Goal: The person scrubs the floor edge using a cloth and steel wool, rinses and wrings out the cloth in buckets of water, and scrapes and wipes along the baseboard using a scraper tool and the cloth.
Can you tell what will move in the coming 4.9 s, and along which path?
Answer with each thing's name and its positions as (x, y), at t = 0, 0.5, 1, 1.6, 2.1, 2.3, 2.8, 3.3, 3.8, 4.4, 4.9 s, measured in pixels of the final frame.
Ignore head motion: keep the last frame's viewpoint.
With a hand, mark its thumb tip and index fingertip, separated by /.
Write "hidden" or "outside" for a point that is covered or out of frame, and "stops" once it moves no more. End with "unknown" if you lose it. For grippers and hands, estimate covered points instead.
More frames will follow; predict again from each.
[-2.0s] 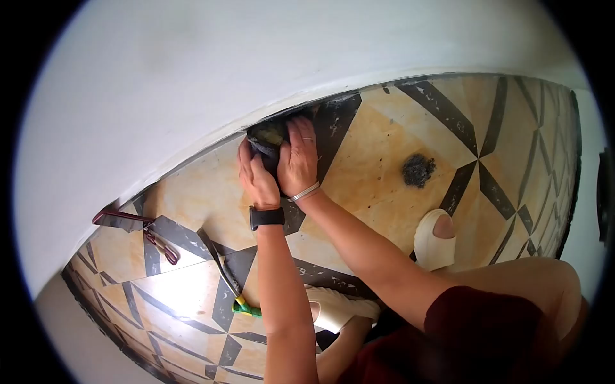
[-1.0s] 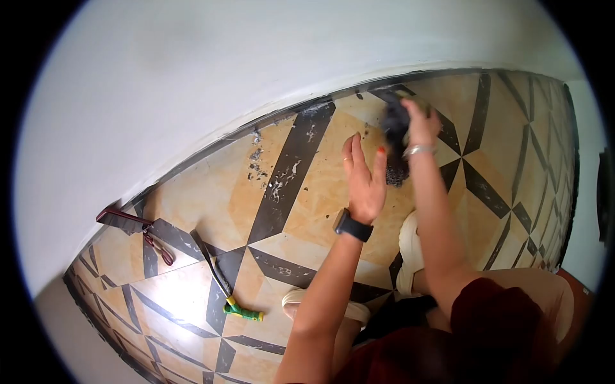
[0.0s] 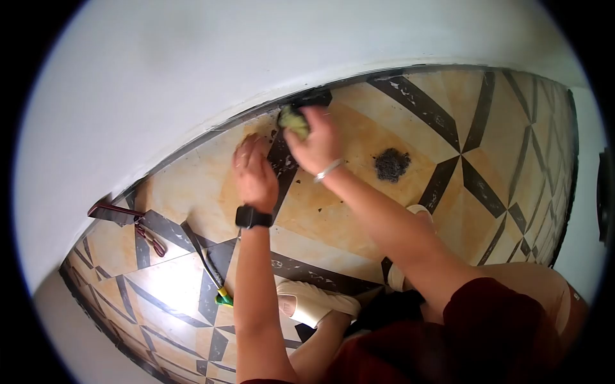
dark gray and green cloth: (294, 120) (266, 136) (405, 95) (438, 91) (310, 160) (420, 150) (282, 169) (256, 181) (267, 188) (319, 111) (282, 192)
steel wool scrubber: (390, 164) (390, 164) (390, 164) (308, 185) (242, 204) (258, 201) (263, 204) (229, 225) (235, 232) (221, 197) (256, 199)
left hand: (263, 156)/(259, 136) (250, 146)/(243, 124) (327, 202)/(333, 186) (424, 189)/(431, 179) (248, 199)/(235, 194) (275, 201)/(257, 179) (273, 206)/(261, 185) (236, 222)/(231, 213) (247, 230)/(237, 216) (231, 196)/(220, 183) (262, 200)/(256, 182)
right hand: (288, 130)/(304, 110) (268, 139)/(265, 121) (397, 93)/(408, 86) (433, 90)/(448, 86) (314, 169)/(316, 148) (411, 140)/(426, 135) (280, 175)/(289, 155) (278, 210)/(245, 191) (283, 208)/(267, 198) (311, 120)/(326, 92) (278, 196)/(285, 179)

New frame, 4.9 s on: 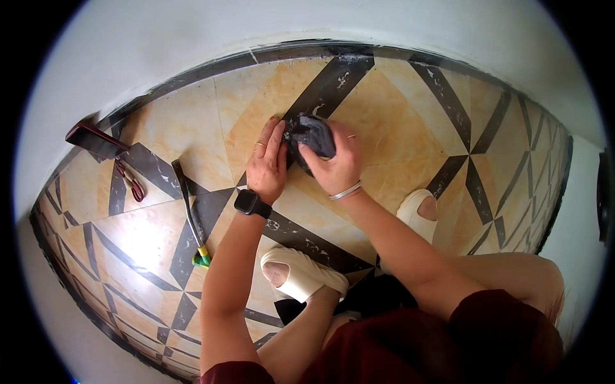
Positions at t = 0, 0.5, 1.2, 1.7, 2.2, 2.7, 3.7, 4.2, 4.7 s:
dark gray and green cloth: (312, 139) (292, 123) hidden hidden hidden outside outside outside (469, 382)
steel wool scrubber: (287, 137) (262, 121) hidden hidden hidden outside outside outside outside
left hand: (282, 147)/(282, 123) (266, 125)/(266, 109) unknown
right hand: (306, 142)/(320, 125) (303, 106)/(298, 103) unknown

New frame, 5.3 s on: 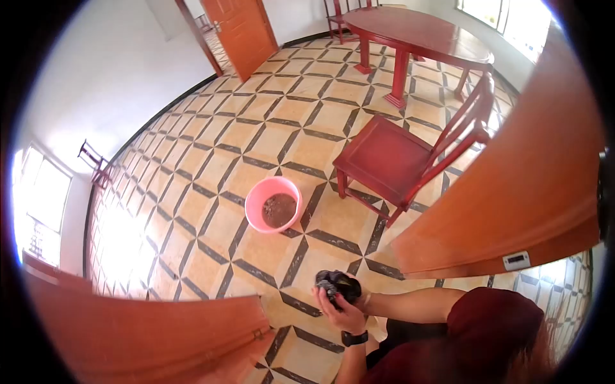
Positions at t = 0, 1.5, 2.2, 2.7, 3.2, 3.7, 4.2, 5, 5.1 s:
dark gray and green cloth: (343, 286) (264, 198) (270, 191) (277, 198) (257, 188) (269, 198) (261, 188) outside outside
steel wool scrubber: (328, 291) (265, 217) (270, 204) (271, 203) (274, 199) (273, 202) (246, 220) (283, 253) (312, 267)
left hand: (337, 294)/(322, 288) (260, 212)/(261, 213) (260, 201)/(272, 199) (269, 199)/(270, 199) (269, 196)/(271, 196) (270, 199)/(272, 198) (241, 214)/(247, 215) (300, 250)/(293, 246) (329, 265)/(321, 260)
right hand: (339, 274)/(326, 275) (266, 184)/(271, 186) (274, 188)/(278, 192) (291, 186)/(298, 187) (250, 178)/(250, 177) (265, 193)/(270, 201) (261, 188)/(265, 188) outside outside

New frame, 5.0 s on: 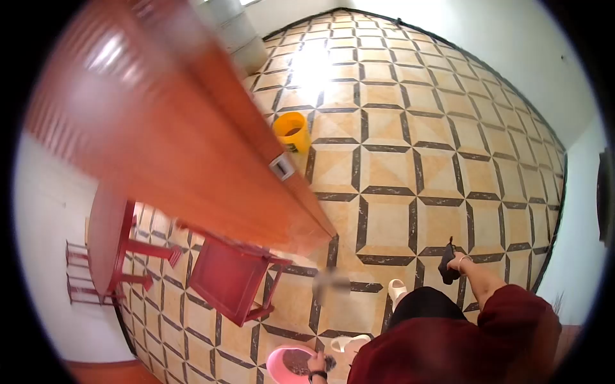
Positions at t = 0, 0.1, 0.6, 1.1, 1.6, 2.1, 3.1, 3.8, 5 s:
dark gray and green cloth: (448, 264) (455, 258) (449, 233) (420, 146) (292, 99) (293, 131) (288, 126) (300, 146) (298, 143)
steel wool scrubber: (329, 363) (332, 341) (363, 211) (320, 134) (289, 131) (285, 126) (286, 132) hidden hidden
left hand: (322, 351)/(320, 355) (327, 328)/(325, 334) (360, 197)/(364, 204) (314, 127)/(319, 130) (282, 131)/(285, 130) (285, 123)/(286, 127) (284, 128)/(289, 131) (298, 145)/(294, 149) (302, 145)/(298, 149)
right hand: (446, 270)/(453, 257) (455, 261)/(462, 250) (451, 235)/(457, 231) (416, 142)/(421, 145) (292, 94)/(296, 99) (294, 128)/(299, 127) (288, 120)/(289, 123) (304, 145)/(306, 145) (297, 137)/(299, 139)

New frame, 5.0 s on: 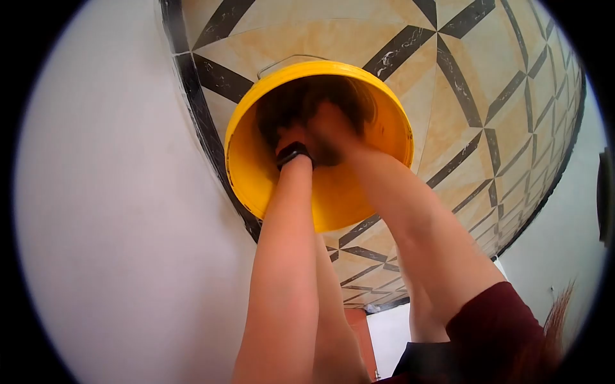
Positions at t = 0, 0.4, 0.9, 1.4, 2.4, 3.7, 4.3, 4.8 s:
dark gray and green cloth: (309, 120) (301, 153) (302, 119) (305, 125) (334, 165) (336, 219) (321, 165) (368, 261)
steel wool scrubber: hidden (308, 195) (315, 174) (317, 172) (327, 206) hidden hidden hidden
left hand: (316, 133)/(297, 115) (271, 135)/(301, 129) (287, 124)/(279, 132) (290, 123)/(288, 134) (283, 153)/(336, 151) (302, 177)/(337, 167) (318, 155)/(309, 159) (318, 223)/(376, 200)
right hand: (318, 114)/(322, 110) (299, 139)/(301, 137) (322, 85)/(339, 88) (309, 102)/(311, 102) (326, 163)/(345, 149) (320, 245)/(324, 205) (336, 141)/(322, 140) (440, 245)/(368, 214)

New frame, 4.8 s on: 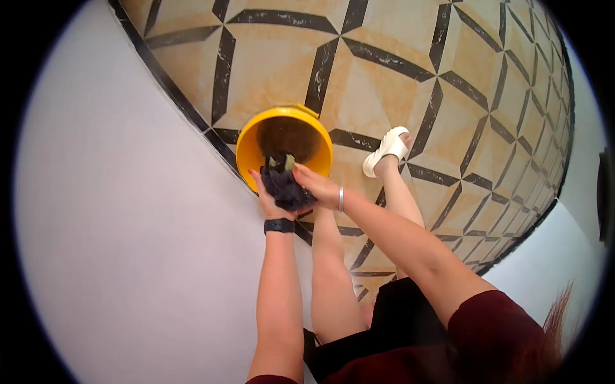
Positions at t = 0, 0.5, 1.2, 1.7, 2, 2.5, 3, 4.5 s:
dark gray and green cloth: (284, 184) (581, 138) hidden hidden hidden hidden hidden hidden
left hand: (253, 172)/(278, 159) (582, 132)/(568, 112) unknown
right hand: (294, 162)/(290, 169) (595, 181)/(575, 128) unknown

